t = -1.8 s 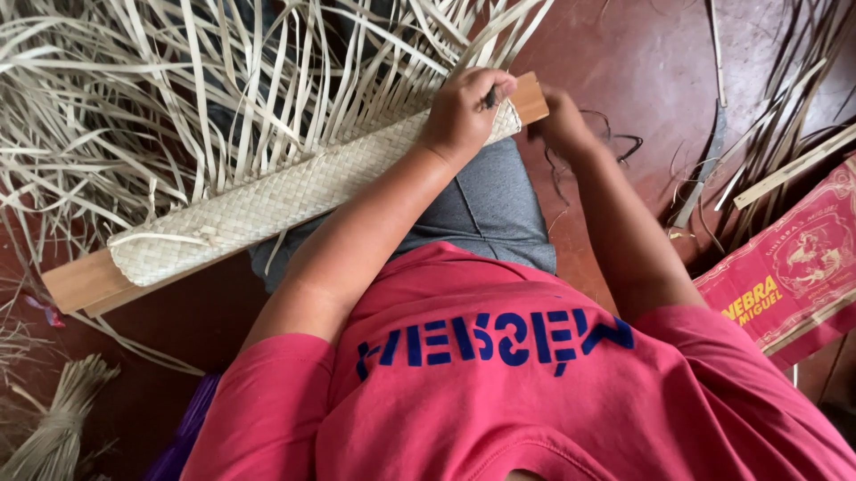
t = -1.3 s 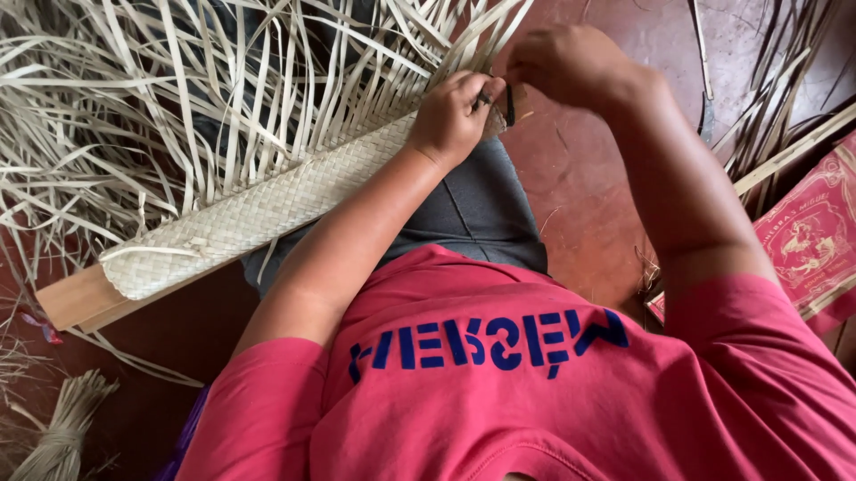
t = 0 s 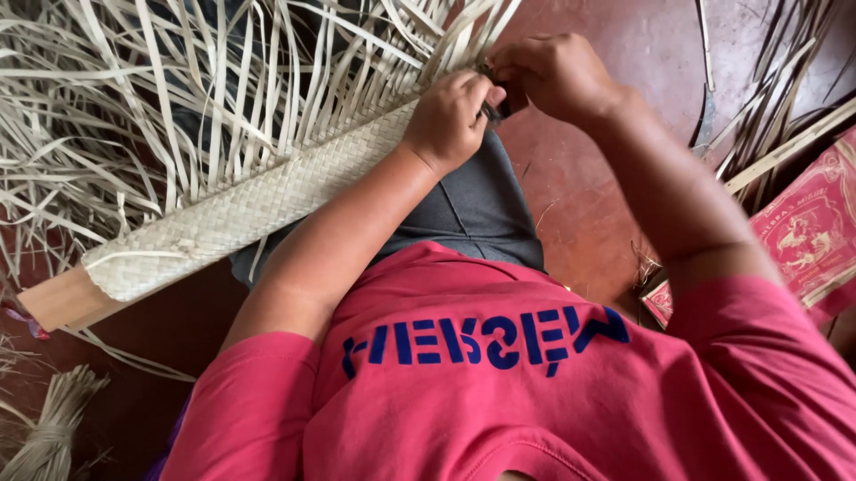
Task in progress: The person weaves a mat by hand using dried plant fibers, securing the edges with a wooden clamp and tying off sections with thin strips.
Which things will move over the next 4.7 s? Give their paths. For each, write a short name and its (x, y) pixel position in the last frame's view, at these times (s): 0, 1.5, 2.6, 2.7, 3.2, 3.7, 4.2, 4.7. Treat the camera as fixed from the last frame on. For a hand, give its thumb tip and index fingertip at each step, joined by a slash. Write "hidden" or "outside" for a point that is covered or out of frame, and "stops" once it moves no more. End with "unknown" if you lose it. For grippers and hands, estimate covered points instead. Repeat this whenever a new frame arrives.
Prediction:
black tying cord: (492, 102) (531, 67) (512, 81) (512, 82) (513, 80) (512, 77) (510, 92) (504, 90)
left hand: (482, 105)/(495, 98) (496, 59)/(513, 34) (499, 66)/(496, 66) (499, 66)/(499, 64) (501, 65)/(500, 67) (505, 68)/(500, 73) (508, 78)/(509, 74) (505, 81)/(509, 79)
right hand: (509, 69)/(494, 65) (519, 75)/(510, 79) (691, 20)/outside (685, 31)/(704, 7) (714, 6)/outside (514, 77)/(519, 85) (527, 83)/(530, 83) (514, 72)/(513, 73)

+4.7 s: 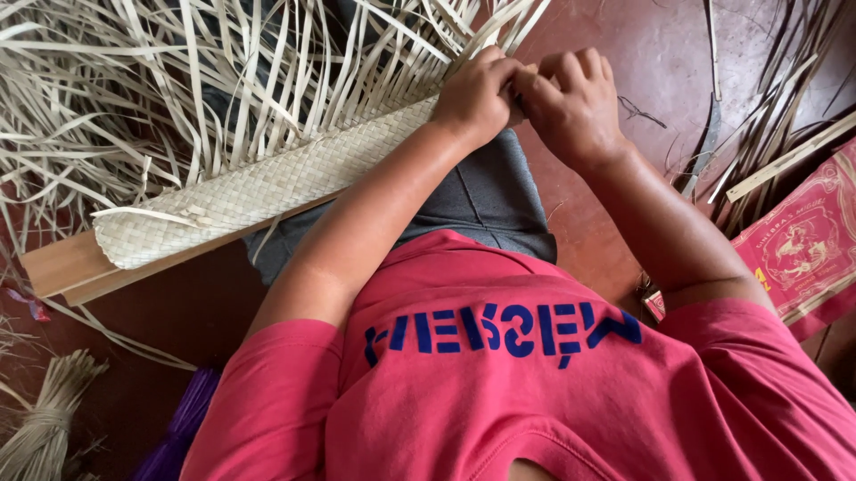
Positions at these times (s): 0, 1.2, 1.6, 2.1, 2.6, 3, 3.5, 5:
black tying cord: (516, 94) (510, 97) (529, 81) (531, 82) (531, 85) (533, 73) (521, 83) (520, 88)
left hand: (517, 85)/(521, 83) (512, 71)/(526, 58) (494, 88)/(511, 79) (530, 80)/(532, 61) (528, 87)/(534, 57) (522, 97)/(539, 89) (514, 111)/(534, 112) (504, 114)/(531, 64)
right hand: (528, 76)/(527, 77) (514, 109)/(516, 109) (523, 92)/(532, 96) (538, 84)/(530, 80) (528, 84)/(533, 80) (537, 66)/(566, 39) (528, 55)/(529, 49) (526, 112)/(522, 86)

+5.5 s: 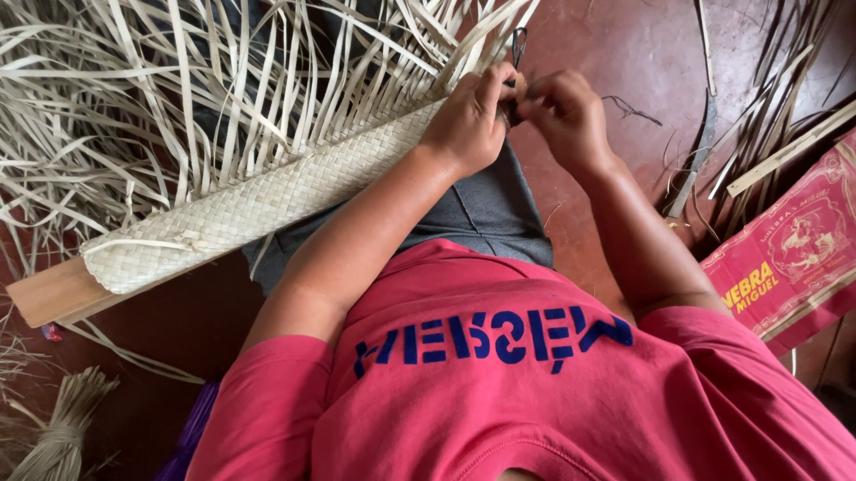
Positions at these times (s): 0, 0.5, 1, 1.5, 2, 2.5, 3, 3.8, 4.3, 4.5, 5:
woven fiber mat: (288, 184) (271, 179) (277, 183) (276, 181) (277, 183) (277, 182) (279, 183) (282, 183) (281, 184) (279, 185) (275, 187)
black tying cord: (512, 91) (518, 56) (512, 87) (510, 89) (510, 91) (510, 83) (509, 79) (506, 78) (509, 74) (505, 68) (509, 88)
left hand: (494, 111)/(515, 79) (514, 84)/(509, 58) (517, 92)/(508, 83) (501, 97)/(493, 98) (499, 83)/(496, 77) (503, 81)/(500, 73) (503, 80)/(502, 71) (502, 83)/(499, 69) (506, 83)/(502, 74) (505, 80)/(495, 72) (501, 77)/(496, 66)
right hand: (518, 102)/(527, 106) (515, 71)/(534, 69) (511, 96)/(518, 90) (506, 111)/(520, 104) (504, 79)/(515, 73) (520, 65)/(536, 56) (506, 78)/(518, 73) (514, 79)/(510, 75) (515, 75)/(519, 80) (517, 76)/(518, 85) (515, 84)/(513, 88)

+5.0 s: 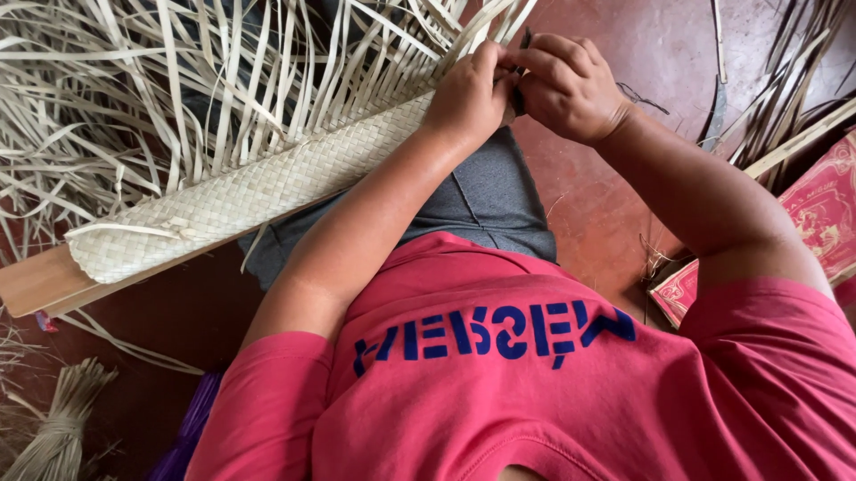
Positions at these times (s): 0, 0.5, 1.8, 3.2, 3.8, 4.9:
woven fiber mat: (284, 176) (286, 175) (283, 178) (352, 215) (414, 120) (434, 135)
wooden clamp slats: (272, 194) (272, 192) (270, 195) (347, 234) (398, 144) (414, 159)
black tying cord: (519, 83) (519, 95) (519, 86) (569, 46) (647, 19) hidden
left hand: (511, 73)/(506, 62) (514, 84)/(518, 76) (510, 87)/(520, 82) (569, 74)/(577, 64) (496, 209)/(508, 186) (314, 217)/(294, 208)
right hand: (525, 77)/(523, 82) (527, 75)/(531, 73) (524, 88)/(530, 88) (560, 42)/(556, 19) (628, 22)/(620, 22) (512, 122)/(492, 59)

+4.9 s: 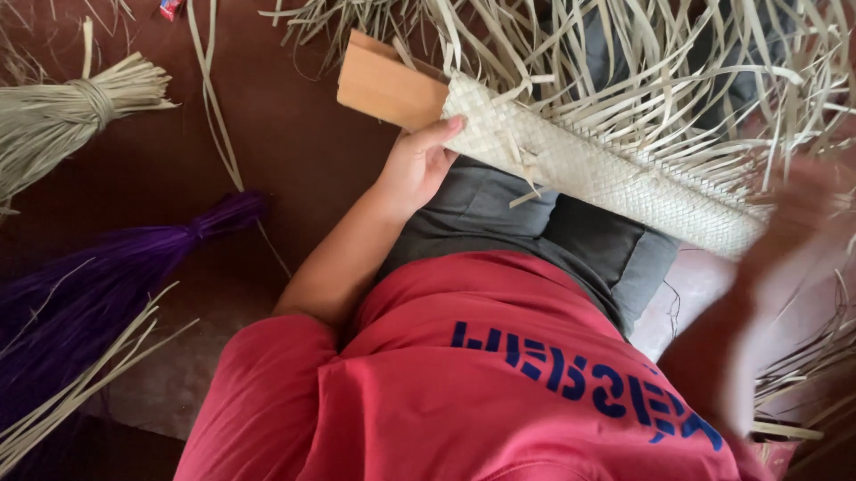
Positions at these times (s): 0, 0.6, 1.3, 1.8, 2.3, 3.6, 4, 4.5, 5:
woven fiber mat: (602, 163) (605, 160) (621, 162) (632, 147) (633, 155) (611, 134) (594, 128) (584, 134) (587, 140)
wooden clamp slats: (568, 163) (566, 161) (569, 163) (572, 150) (572, 151) (569, 130) (566, 129) (564, 140) (567, 145)
black tying cord: hidden (774, 229) (771, 240) (784, 239) (776, 237) hidden hidden hidden (792, 244)
left hand: (457, 124)/(445, 101) (442, 140)/(433, 128) (469, 149)/(464, 121) (476, 117)/(480, 131) (482, 128)/(485, 129) (445, 89)/(434, 55) (364, 52)/(403, 35) (412, 64)/(419, 56) (417, 74)/(412, 62)
right hand: (676, 208)/(713, 161) (492, 167)/(502, 105) (502, 174)/(516, 111) (488, 163)/(518, 92) (487, 108)/(498, 69) (498, 94)/(502, 39) (488, 85)/(497, 33) (482, 105)/(488, 58) (484, 116)/(490, 50)

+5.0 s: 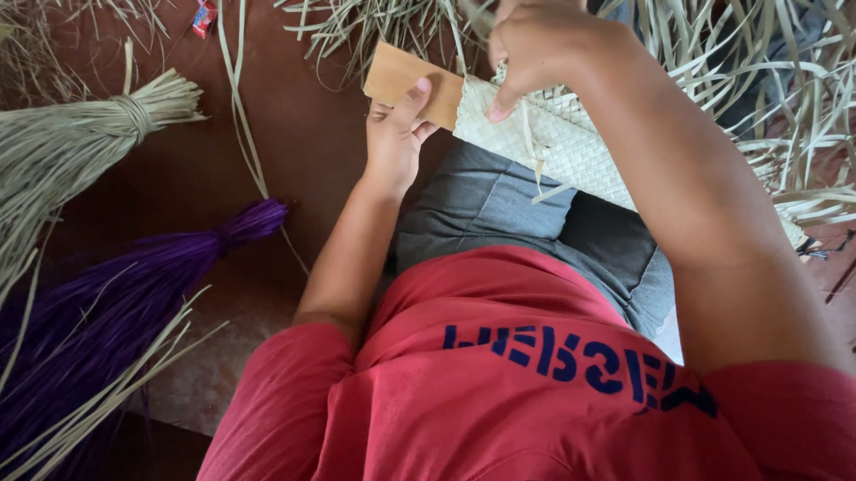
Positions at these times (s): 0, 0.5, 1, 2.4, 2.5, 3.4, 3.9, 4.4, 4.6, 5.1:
woven fiber mat: (595, 144) (607, 170) (649, 169) hidden hidden (675, 32) (670, 53) (665, 79) (656, 85) (673, 99)
wooden clamp slats: (575, 150) (573, 180) (613, 189) hidden hidden (666, 60) (660, 86) (656, 108) (647, 113) (657, 124)
black tying cord: (809, 247) (821, 226) (831, 208) hidden hidden hidden hidden hidden hidden hidden
thin dark string: hidden hidden hidden (657, 331) (620, 336) hidden hidden hidden hidden hidden
loose pale fiber strip: hidden hidden hidden (851, 352) (851, 352) (806, 262) (782, 214) (726, 252) (726, 252) hidden
left hand: (425, 84)/(421, 72) (392, 152)/(370, 89) (445, 210)/(416, 155) unknown
right hand: (492, 122)/(498, 58) (477, 173)/(465, 131) (462, 196)/(457, 162) (665, 327)/(658, 326) (621, 334)/(609, 335) (740, 263)/(738, 259) (771, 250)/(799, 227) (770, 264)/(792, 249) (765, 225)/(769, 216) outside

